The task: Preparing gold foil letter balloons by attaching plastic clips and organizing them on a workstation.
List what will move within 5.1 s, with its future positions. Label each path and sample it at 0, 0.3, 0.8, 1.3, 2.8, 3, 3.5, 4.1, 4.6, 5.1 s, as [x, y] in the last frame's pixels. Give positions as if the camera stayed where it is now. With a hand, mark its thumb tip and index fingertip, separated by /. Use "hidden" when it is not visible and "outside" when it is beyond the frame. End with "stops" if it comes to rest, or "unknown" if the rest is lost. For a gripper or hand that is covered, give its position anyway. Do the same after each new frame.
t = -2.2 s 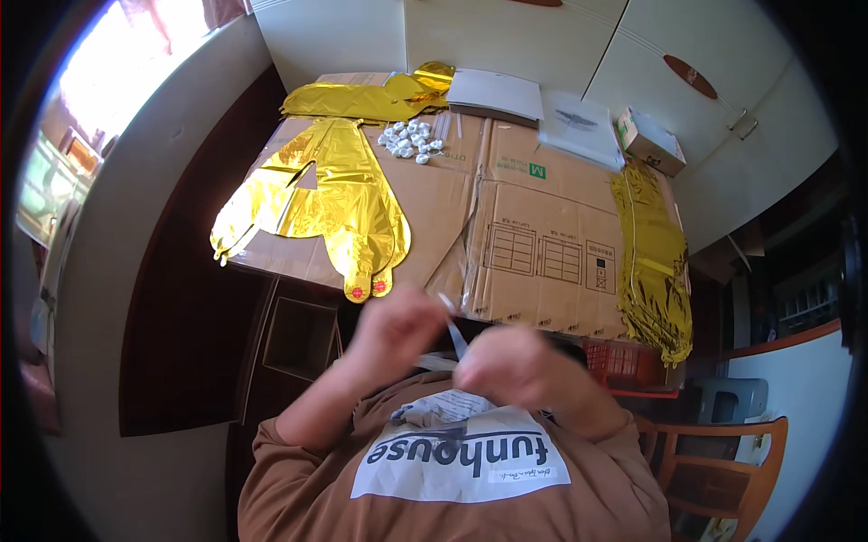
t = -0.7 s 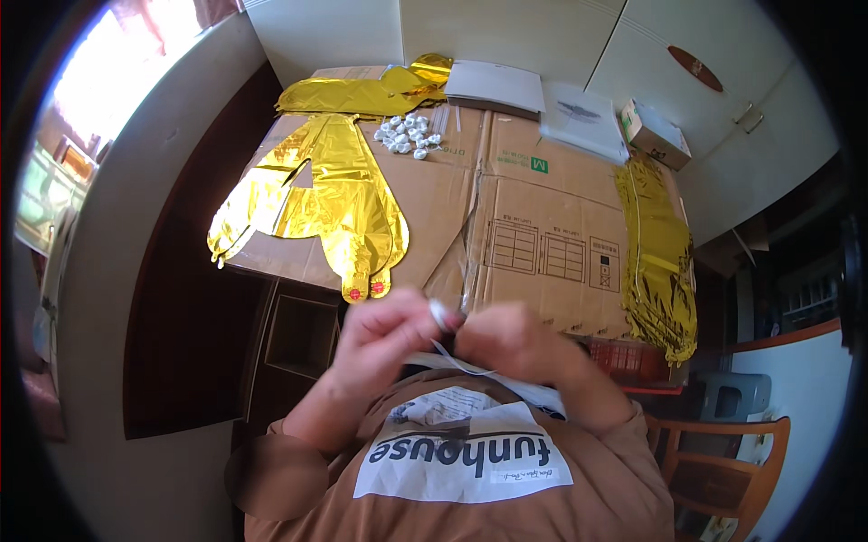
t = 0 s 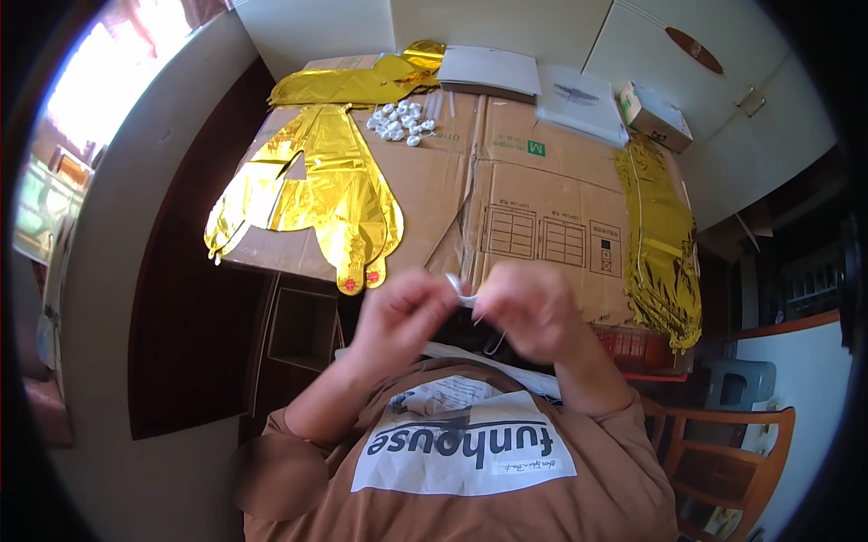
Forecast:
white ribbon: [456, 286] [474, 306] [442, 269] [471, 296] [485, 325] [488, 321] [482, 324] [466, 297] [452, 275] [454, 283]
left hand: [452, 311]/[462, 307] [458, 307]/[471, 305] [442, 288]/[460, 286] [464, 306]/[479, 301] [470, 324]/[483, 316] [489, 335]/[490, 313] [477, 323]/[482, 324] [466, 303]/[467, 292] [450, 285]/[448, 278] [447, 287]/[444, 281]
right hand: [469, 320]/[477, 319] [466, 309]/[471, 312] [453, 320]/[465, 316] [470, 274]/[477, 278] [489, 333]/[501, 323] [495, 321]/[499, 318] [513, 324]/[503, 317] [475, 314]/[485, 308] [465, 334]/[478, 328] [460, 305]/[467, 305]

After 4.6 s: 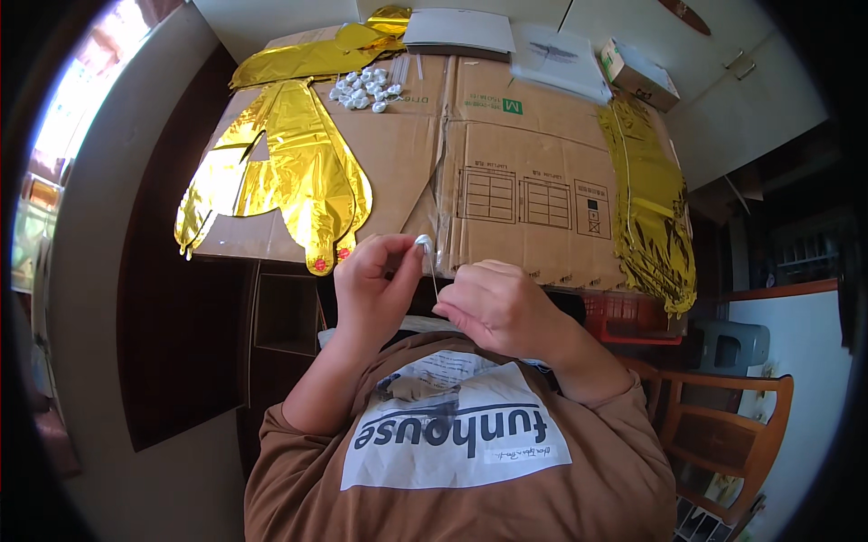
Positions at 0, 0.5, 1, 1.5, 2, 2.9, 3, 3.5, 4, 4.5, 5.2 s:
white ribbon: [425, 244] [428, 252] [436, 251] [441, 254] [442, 257] [421, 246] [426, 244] [426, 244] [427, 243] [414, 228] [433, 245]
left hand: [424, 255]/[420, 247] [420, 258]/[416, 251] [428, 263]/[426, 258] [431, 267]/[429, 259] [430, 266]/[429, 260] [415, 253]/[416, 248] [417, 250]/[419, 246] [424, 270]/[423, 258] [418, 250]/[416, 247] [402, 230]/[407, 229] [416, 255]/[414, 243]
right hand: [443, 308]/[457, 301] [436, 275]/[445, 275] [440, 261]/[443, 260] [440, 254]/[448, 254] [436, 246]/[447, 246] [461, 245]/[453, 228] [444, 259]/[437, 239] [432, 262]/[440, 249] [431, 241]/[426, 222] [436, 244]/[425, 206] [423, 230]/[425, 239]

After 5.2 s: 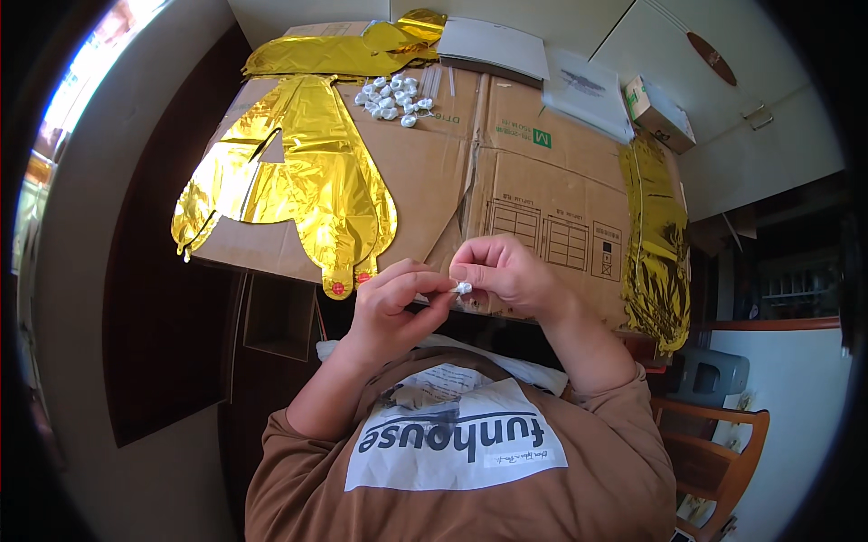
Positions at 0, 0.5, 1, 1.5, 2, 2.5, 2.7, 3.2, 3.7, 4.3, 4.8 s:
white ribbon: [464, 287] [444, 257] [433, 125] [420, 118] hidden hidden hidden hidden hidden hidden hidden
white ribbon: hidden hidden hidden hidden hidden hidden [409, 327] [426, 330] [461, 336] [478, 388] [412, 293]
left hand: [445, 294]/[446, 284] [434, 265]/[431, 256] [420, 243]/[416, 222] [397, 270]/[396, 256] [370, 338]/[371, 332] [393, 333]/[392, 327] [391, 320]/[392, 316] [429, 370]/[430, 363] [428, 351]/[425, 346] [451, 425]/[466, 418] [428, 329]/[436, 319]
right hand: [456, 271]/[455, 278] [448, 268]/[444, 262] [433, 124]/[439, 134] [421, 117]/[434, 120] [474, 338]/[475, 335] [422, 333]/[425, 330] [421, 330]/[422, 325] [440, 359]/[443, 359] [497, 350]/[496, 359] [482, 347]/[485, 344] [465, 385]/[466, 379]

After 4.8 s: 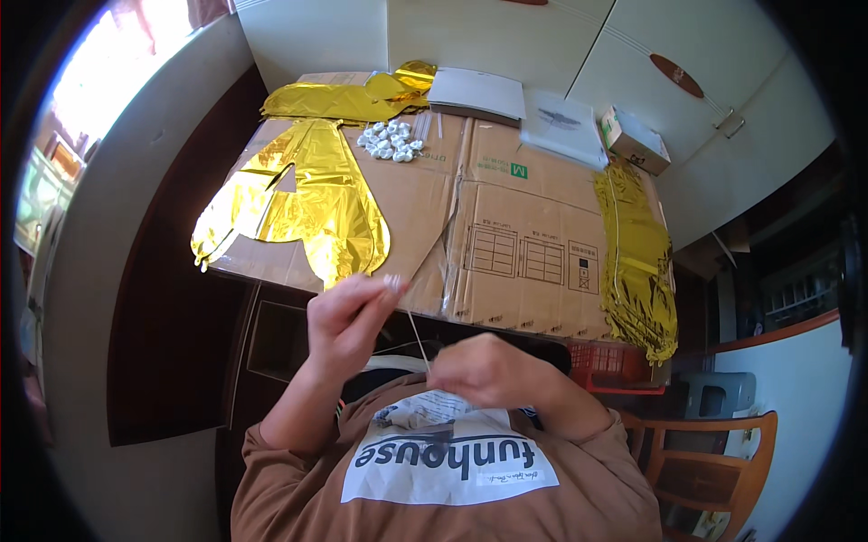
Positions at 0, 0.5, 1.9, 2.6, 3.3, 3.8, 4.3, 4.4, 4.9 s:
white ribbon: [395, 286] [460, 356] [465, 324] [465, 287] [433, 287] [473, 304] [476, 291] [448, 272] [459, 276]
left hand: [408, 317]/[415, 308] [438, 352]/[446, 346] [443, 320]/[454, 317] [448, 299]/[455, 291] [436, 302]/[451, 294] [449, 302]/[457, 292] [455, 292]/[467, 283] [449, 286]/[463, 276] [451, 281]/[463, 273]
right hand: [443, 369]/[443, 363] [459, 322]/[461, 322] [468, 303]/[476, 303] [475, 298]/[476, 300] [462, 290]/[463, 289] [471, 265]/[472, 270] [464, 277]/[471, 283] [461, 281]/[466, 284] [469, 265]/[471, 269]

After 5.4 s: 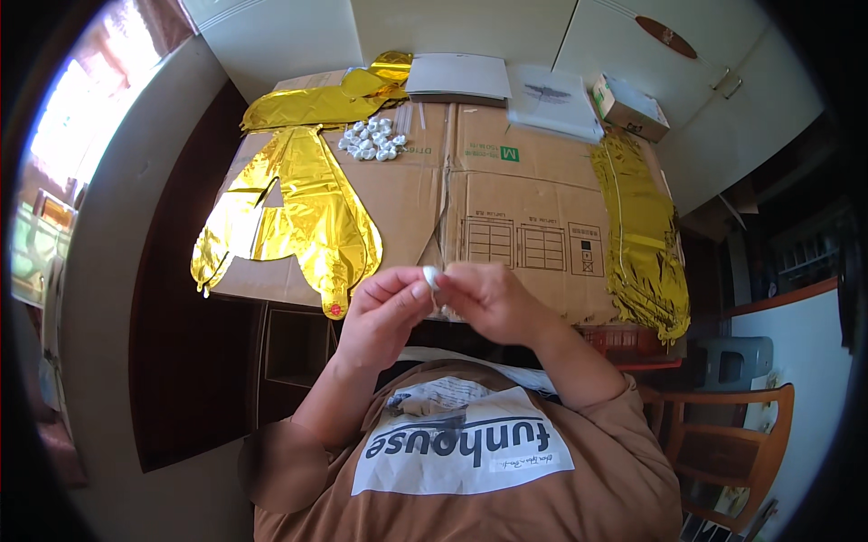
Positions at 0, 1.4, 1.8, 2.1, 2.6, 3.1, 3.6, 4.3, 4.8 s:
white ribbon: [431, 275] [464, 334] [472, 331] [472, 321] [462, 327] [453, 310] [443, 293] [426, 198] [419, 158]
left hand: [421, 287]/[438, 278] [464, 340]/[465, 336] [457, 325]/[461, 313] [468, 332]/[474, 314] [455, 327]/[459, 324] [447, 314]/[444, 304] [439, 301]/[440, 293] [425, 276]/[429, 263] [385, 254]/[383, 232]
right hand: [439, 296]/[442, 293] [472, 344]/[478, 330] [476, 336]/[481, 326] [478, 324]/[481, 317] [478, 308]/[475, 312] [464, 322]/[467, 319] [454, 309]/[454, 302] [441, 261]/[438, 258] [419, 156]/[421, 153]

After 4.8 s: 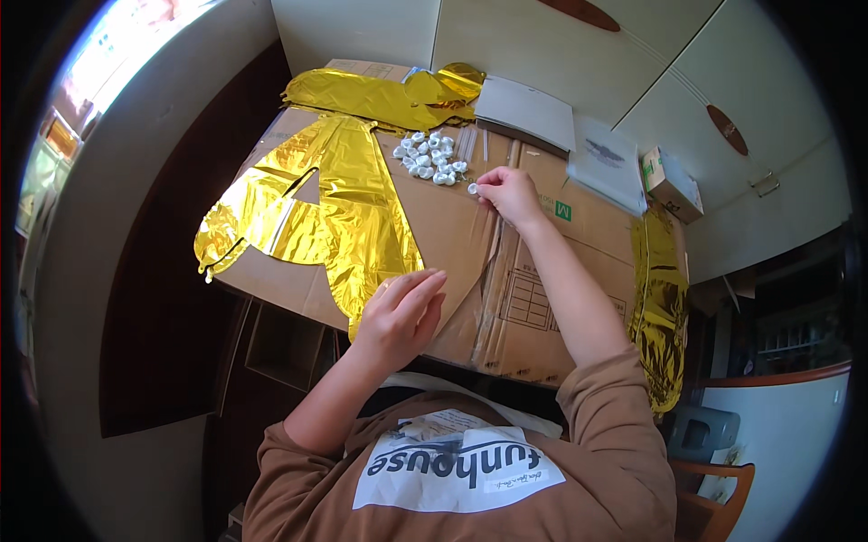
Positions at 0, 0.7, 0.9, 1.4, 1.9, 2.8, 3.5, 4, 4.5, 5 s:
white ribbon: hidden hidden hidden hidden [440, 376] [499, 424] [487, 429] [514, 423] [469, 353] [478, 403]
left hand: [435, 296]/[442, 275] [377, 348]/[381, 338] [363, 381]/[367, 375] [431, 389]/[428, 382] [435, 374]/[435, 370] [467, 437]/[468, 436] [459, 389]/[470, 382] [499, 420]/[507, 417] [451, 357]/[459, 353] [477, 410]/[488, 403]
right hand: [474, 187]/[477, 184] [494, 193]/[496, 178] [492, 361]/[491, 356] [446, 392]/[446, 387] [446, 380]/[446, 377] [526, 417]/[521, 415] [507, 474]/[511, 470] [508, 375]/[503, 390] [492, 413]/[486, 412] [507, 393]/[509, 393]

